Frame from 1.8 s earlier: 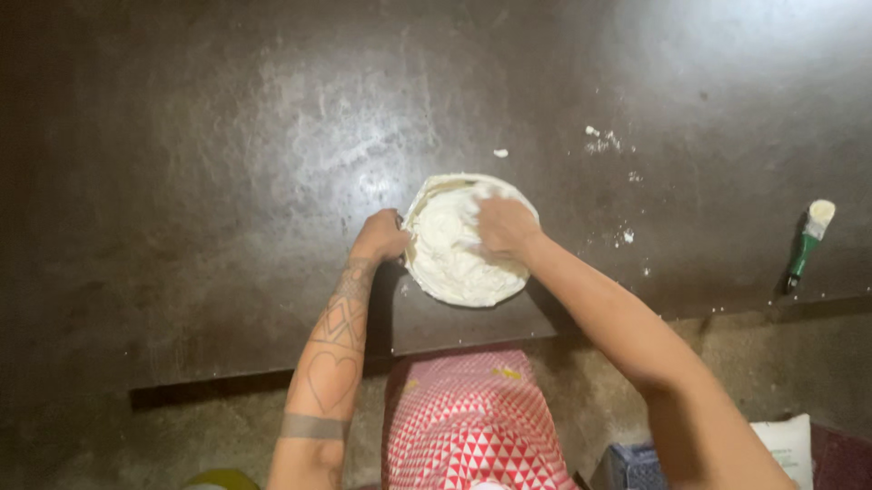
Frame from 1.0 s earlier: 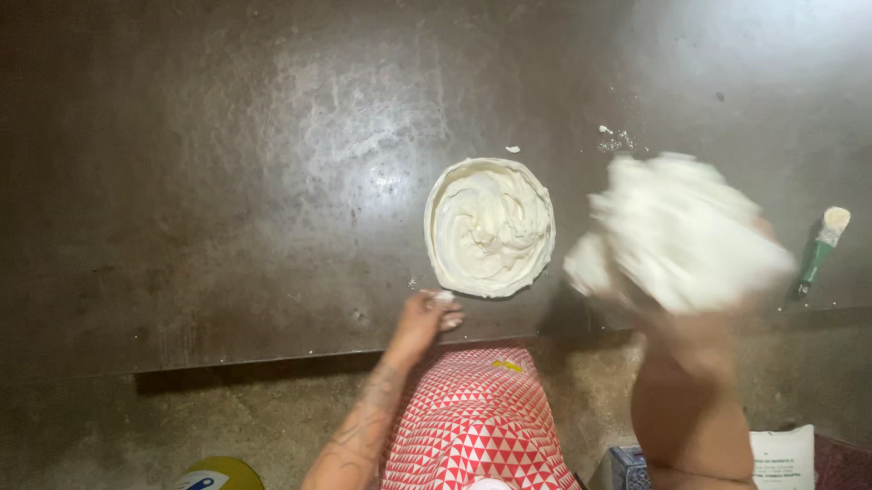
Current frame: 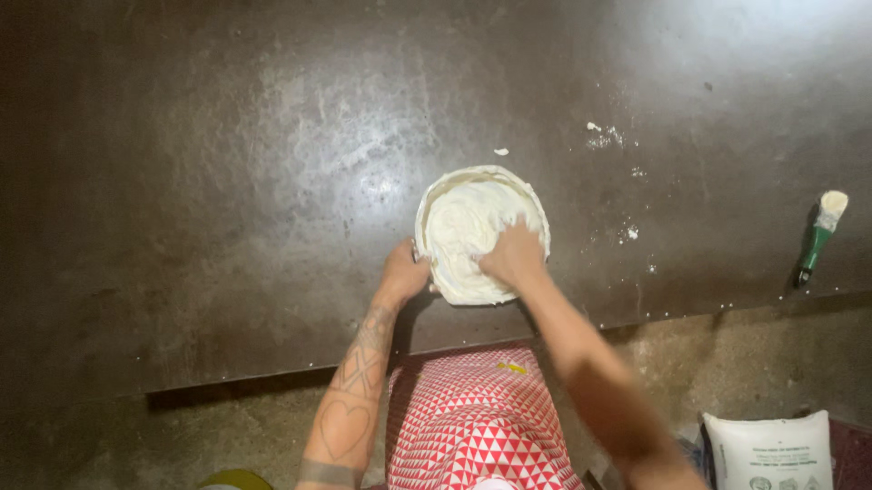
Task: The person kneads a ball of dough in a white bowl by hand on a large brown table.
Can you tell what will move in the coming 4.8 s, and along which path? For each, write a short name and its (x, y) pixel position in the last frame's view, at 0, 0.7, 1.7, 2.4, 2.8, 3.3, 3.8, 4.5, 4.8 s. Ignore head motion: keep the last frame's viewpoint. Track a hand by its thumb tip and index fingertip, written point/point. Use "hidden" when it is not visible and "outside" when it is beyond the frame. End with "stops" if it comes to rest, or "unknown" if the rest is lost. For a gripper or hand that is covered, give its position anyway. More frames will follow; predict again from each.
left hand: (428, 255)/(424, 243) (431, 260)/(429, 247) (418, 201)/(421, 201) (417, 203)/(420, 199) (422, 208)/(425, 199) (425, 207)/(427, 199) (418, 209)/(422, 206) (396, 214)/(402, 188) (396, 253)/(422, 214)
right hand: (471, 257)/(501, 225) (541, 259)/(538, 236) (502, 283)/(507, 255) (541, 267)/(515, 258) (584, 247)/(544, 240) (557, 256)/(522, 239) (524, 263)/(516, 230) (563, 255)/(533, 251) (606, 278)/(578, 265)

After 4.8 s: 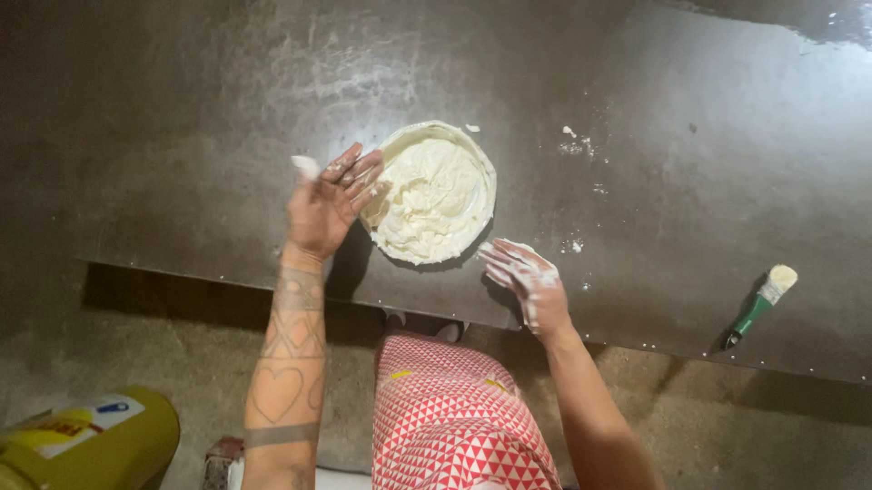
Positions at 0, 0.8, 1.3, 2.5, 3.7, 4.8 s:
left hand: (311, 164)/(358, 145) (351, 206)/(319, 153) (383, 153)/(397, 83) (407, 159)/(394, 101) (271, 373)/(255, 352) (291, 397)/(282, 383)
right hand: (518, 262)/(498, 245) (505, 275)/(499, 257) (484, 252)/(483, 233) (420, 221)/(420, 173) (592, 120)/(574, 113) (519, 137)/(496, 139)

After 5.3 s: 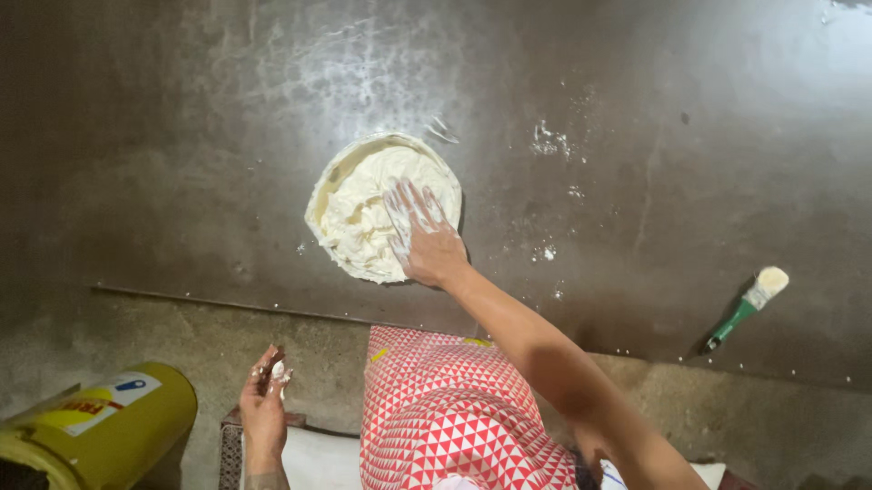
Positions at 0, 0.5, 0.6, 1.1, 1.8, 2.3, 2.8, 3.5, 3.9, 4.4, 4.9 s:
left hand: (281, 370)/(273, 350) (236, 364)/(228, 342) (216, 370)/(209, 348) (207, 326)/(207, 299) (399, 255)/(420, 228) (425, 237)/(428, 210) (427, 235)/(417, 209) (380, 210)/(361, 165) (414, 242)/(422, 222) (367, 247)/(381, 227) (256, 280)/(341, 253)
right hand: (391, 242)/(391, 196) (440, 299)/(439, 263) (443, 290)/(440, 261) (502, 261)/(458, 229) (491, 310)/(434, 223) (504, 294)/(445, 209) (480, 278)/(428, 206) (438, 260)/(429, 201) (387, 233)/(433, 184) (391, 298)/(361, 242) (461, 320)/(453, 266)

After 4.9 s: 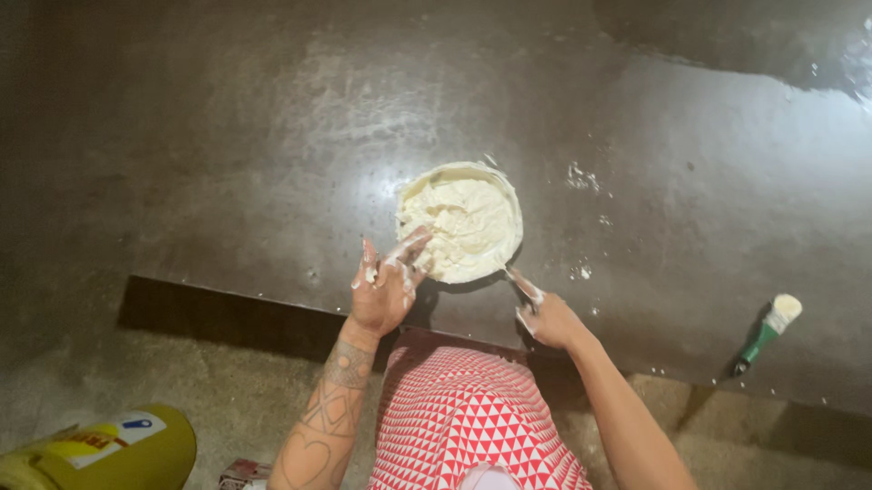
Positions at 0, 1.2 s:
left hand: (364, 239)/(425, 230) (348, 249)/(428, 237)
right hand: (514, 309)/(509, 260) (504, 279)/(502, 245)

